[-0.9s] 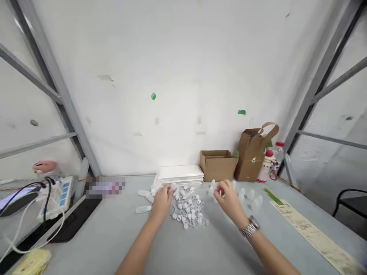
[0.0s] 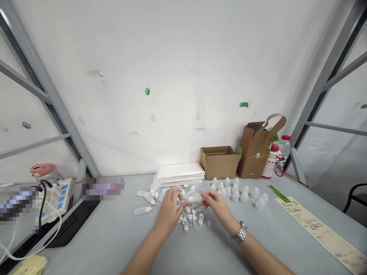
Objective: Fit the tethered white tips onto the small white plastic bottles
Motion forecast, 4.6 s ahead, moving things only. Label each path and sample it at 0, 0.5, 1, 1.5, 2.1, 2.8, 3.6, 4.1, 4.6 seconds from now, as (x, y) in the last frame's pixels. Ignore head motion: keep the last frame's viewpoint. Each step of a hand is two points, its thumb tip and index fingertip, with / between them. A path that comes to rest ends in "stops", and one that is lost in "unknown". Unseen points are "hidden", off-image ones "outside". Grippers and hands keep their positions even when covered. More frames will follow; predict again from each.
left hand: (188, 201)/(184, 199) (184, 199)/(187, 205) (179, 194)/(182, 197) (179, 194)/(178, 191) (185, 200)/(189, 204) (185, 199)/(188, 206) (183, 199)/(185, 202) (189, 201)/(191, 206) (184, 195)/(185, 207)
right hand: (201, 192)/(202, 200) (199, 194)/(201, 203) (197, 197)/(197, 200) (201, 193)/(202, 202) (197, 200)/(196, 200) (196, 202)/(193, 200) (198, 205)/(194, 199) (198, 203)/(194, 197) (198, 204)/(191, 200)

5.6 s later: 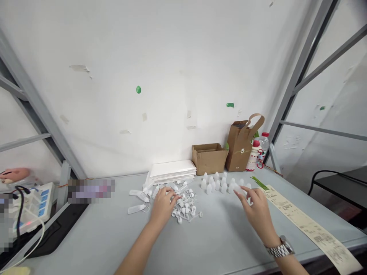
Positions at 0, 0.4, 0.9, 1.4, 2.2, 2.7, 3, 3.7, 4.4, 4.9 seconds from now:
small white plastic bottle: (249, 200) (238, 197) (238, 194) stops
small white plastic bottle: hidden hidden hidden hidden (183, 196) (182, 194) (180, 191) (183, 194) (183, 194) (173, 189)
left hand: (178, 194)/(177, 198) (164, 197)/(169, 197) (161, 206)/(168, 202) (164, 210)/(163, 207) (179, 199)/(184, 194) (172, 194)/(180, 189) (176, 195)/(179, 187) (179, 199)/(184, 191) (180, 198)/(185, 189) (172, 192)/(173, 183)
right hand: (238, 193)/(239, 188) (235, 197)/(237, 200) (233, 193)/(236, 188) (187, 192)/(186, 195) (186, 193)/(187, 200) (191, 189)/(192, 198) (190, 189)/(189, 192) (188, 193)/(186, 195) (189, 191)/(188, 196) (187, 194)/(186, 195)

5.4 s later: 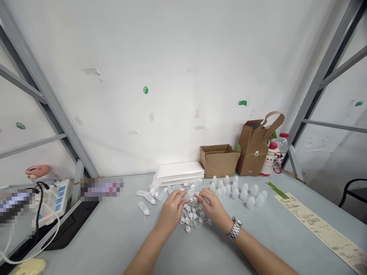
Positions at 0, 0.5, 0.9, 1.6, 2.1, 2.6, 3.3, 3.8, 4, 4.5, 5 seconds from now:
small white plastic bottle: (188, 195) (175, 189) (183, 193) (217, 204) (217, 204) (216, 206) (226, 195) (226, 201) stops
small white plastic bottle: hidden (202, 191) (197, 197) (232, 190) (237, 200) stops
small white plastic bottle: hidden hidden hidden hidden hidden hidden hidden (195, 191) (195, 192) (183, 200) (185, 201)
left hand: (185, 199)/(190, 191) (174, 192)/(176, 182) (179, 195)/(181, 185) (186, 199)/(184, 182) (186, 200)/(185, 185) (185, 199)/(185, 186) (167, 200)/(174, 193) (166, 198)/(172, 197) (169, 194)/(174, 194) (178, 188)/(181, 188) (181, 190)/(183, 190)
right hand: (197, 194)/(198, 205) (203, 188)/(203, 198) (197, 197)/(192, 199) (228, 188)/(228, 189) (237, 195)/(237, 192) (224, 208)/(216, 208) (224, 199)/(226, 190) (195, 193)/(192, 184) (195, 196)/(193, 189) (187, 201)/(183, 204) (184, 207)/(190, 210)

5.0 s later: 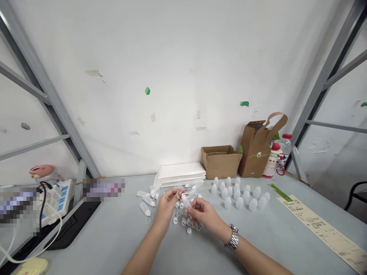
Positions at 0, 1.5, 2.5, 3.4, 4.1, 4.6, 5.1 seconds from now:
small white plastic bottle: (186, 202) (193, 192) (187, 201) (187, 201) (190, 204) (192, 204) (195, 197)
left hand: (182, 191)/(184, 192) (181, 194)/(182, 185) (183, 193)/(185, 193) (185, 194)/(186, 193) (187, 195)/(188, 195) (183, 193)/(184, 191) (183, 193)/(187, 194)
right hand: (185, 209)/(191, 212) (197, 192)/(195, 202) (191, 200)/(187, 205) (189, 201)/(187, 204) (189, 204)/(186, 208) (190, 207)/(189, 202) (195, 200)/(195, 198)

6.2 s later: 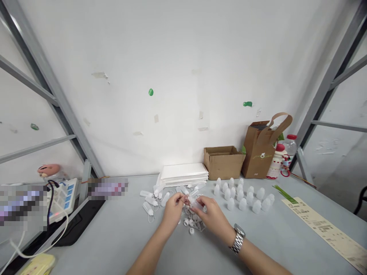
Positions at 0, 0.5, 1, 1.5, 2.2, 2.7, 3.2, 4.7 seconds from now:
small white plastic bottle: (195, 203) (198, 202) (226, 180) (221, 187) (219, 194) hidden hidden (219, 195)
small white plastic bottle: hidden hidden hidden hidden hidden hidden (168, 196) (187, 193)
left hand: (188, 194)/(189, 202) (170, 185)/(173, 191) (179, 193)/(176, 182) (178, 196)/(180, 190) (175, 199)/(179, 195) (181, 202)/(182, 202) (168, 201)/(167, 200) (183, 190)/(185, 190)
right hand: (193, 207)/(195, 207) (195, 205)/(194, 200) (224, 175)/(223, 175) (219, 186)/(221, 189) (219, 189)/(221, 193) (211, 187)/(212, 193) (207, 193)/(207, 199) (203, 196)/(202, 209)

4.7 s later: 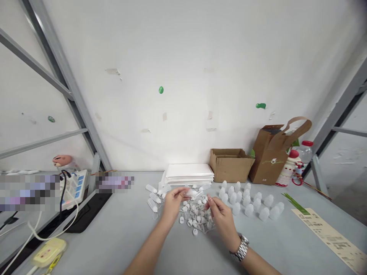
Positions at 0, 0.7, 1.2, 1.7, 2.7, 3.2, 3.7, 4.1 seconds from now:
small white plastic bottle: (192, 193) (198, 200) (199, 202) (198, 202) (196, 197) (197, 198) (198, 199) (199, 200)
left hand: (189, 191)/(190, 190) (196, 199)/(196, 196) (196, 197)/(196, 198) (195, 196)/(196, 199) (188, 192)/(187, 190) (192, 193)/(193, 192) (184, 188)/(183, 186) (196, 196)/(197, 198)
right hand: (208, 198)/(207, 211) (204, 197)/(206, 209) (204, 197)/(204, 208) (202, 199)/(204, 211) (204, 199)/(201, 193) (204, 198)/(203, 210) (200, 202)/(197, 199) (203, 198)/(201, 198)

